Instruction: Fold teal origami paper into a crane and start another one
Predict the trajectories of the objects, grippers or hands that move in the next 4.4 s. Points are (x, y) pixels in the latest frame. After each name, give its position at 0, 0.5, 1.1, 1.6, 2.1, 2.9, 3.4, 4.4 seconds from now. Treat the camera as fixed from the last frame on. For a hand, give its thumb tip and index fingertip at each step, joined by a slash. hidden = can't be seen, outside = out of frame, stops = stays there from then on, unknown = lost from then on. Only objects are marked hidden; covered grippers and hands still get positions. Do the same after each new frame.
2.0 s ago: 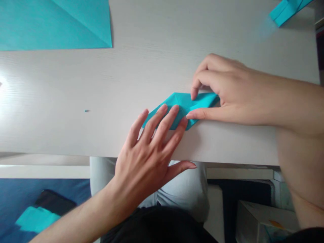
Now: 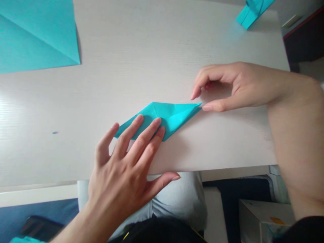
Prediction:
left hand: (178, 172)/(169, 130) (192, 167)/(173, 123) (193, 162)/(184, 114) (198, 165)/(181, 114) (203, 172)/(180, 114) (199, 166)/(181, 116) (197, 169)/(180, 117) (178, 174)/(177, 122)
right hand: (197, 111)/(191, 102) (185, 110)/(195, 110) (184, 106)/(184, 109) (182, 108)/(183, 109) (186, 114)/(186, 111) (184, 111)/(186, 109) (195, 110)/(188, 103) (184, 116)/(180, 98)

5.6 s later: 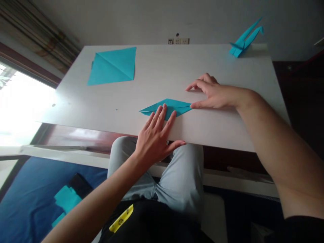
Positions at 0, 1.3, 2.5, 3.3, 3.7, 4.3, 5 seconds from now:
diamond-shaped folded teal paper: (167, 108) (168, 107) (172, 79) (175, 93) (168, 78) (177, 64) (175, 67)
left hand: (185, 144)/(177, 111) (183, 130)/(178, 108) (192, 62)/(171, 71) (191, 72)/(169, 90) (179, 48)/(165, 79) (176, 60)/(167, 56) (176, 57)/(163, 65)
right hand: (189, 112)/(185, 93) (194, 106)/(190, 90) (176, 42)/(183, 60) (177, 44)/(192, 70) (166, 68)/(181, 77) (179, 57)/(191, 55) (178, 59)/(188, 71)

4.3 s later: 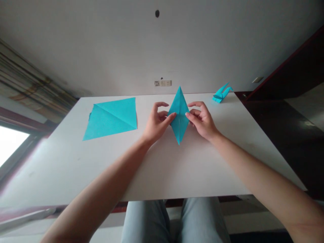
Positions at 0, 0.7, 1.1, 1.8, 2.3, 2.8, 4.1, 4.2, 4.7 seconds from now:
diamond-shaped folded teal paper: (179, 115) (178, 118) (178, 118) (177, 110) (187, 115) (176, 110) (173, 136) stops
left hand: (180, 114)/(168, 109) (179, 112)/(166, 115) (182, 118)/(170, 109) (180, 112)/(162, 108) (185, 120)/(175, 119) (177, 108)/(163, 105) (169, 142)/(169, 143) stops
right hand: (183, 114)/(189, 108) (182, 115)/(188, 118) (183, 115)/(191, 111) (180, 119)/(188, 110) (180, 118)/(184, 116) (181, 121)/(186, 109) (178, 145)/(176, 141) (178, 145)/(176, 140) (177, 142)/(178, 142)

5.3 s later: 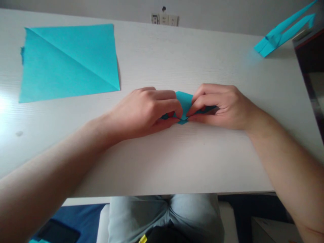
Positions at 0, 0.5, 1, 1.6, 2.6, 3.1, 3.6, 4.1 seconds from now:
left hand: (173, 113)/(176, 118) (177, 113)/(180, 121) (170, 108)/(169, 114) (170, 107)/(167, 115) (169, 108)/(168, 109) (171, 109)/(171, 109) (170, 112)/(169, 107) (167, 111)/(172, 112)
right hand: (189, 119)/(189, 119) (187, 120)/(191, 123) (183, 117)/(190, 113) (181, 114)/(187, 111) (182, 112)/(188, 108) (179, 114)/(182, 101) (184, 115)/(184, 94) (198, 113)/(196, 90)

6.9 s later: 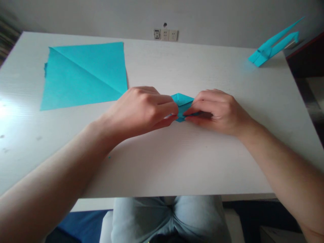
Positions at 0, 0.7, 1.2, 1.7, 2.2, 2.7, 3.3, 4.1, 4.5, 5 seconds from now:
right hand: (185, 118)/(184, 119) (190, 114)/(190, 119) (185, 114)/(183, 115) (189, 113)/(192, 120) (194, 114)/(196, 119) (189, 113)/(191, 116) (190, 109)/(193, 113) (188, 107)/(189, 110) stops

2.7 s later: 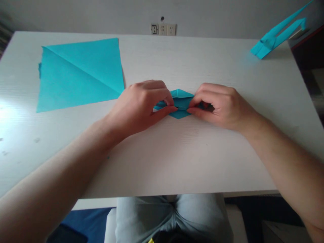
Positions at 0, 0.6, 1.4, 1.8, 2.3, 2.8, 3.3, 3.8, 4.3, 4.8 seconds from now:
left hand: (172, 104)/(169, 110) (165, 108)/(165, 110) (170, 104)/(165, 109) (170, 104)/(166, 108) (169, 103)/(166, 108) (170, 103)/(166, 106) (163, 101)/(155, 104) (163, 107)/(158, 105) (176, 102)/(173, 92) (176, 102)/(181, 101)
right hand: (189, 110)/(190, 113) (190, 106)/(193, 110) (188, 104)/(189, 107) (187, 104)/(188, 104) (187, 104)/(188, 104) (184, 105)/(189, 104) (185, 105)/(188, 103) (185, 105)/(188, 103) (182, 104)/(189, 103) (184, 105)/(191, 105)

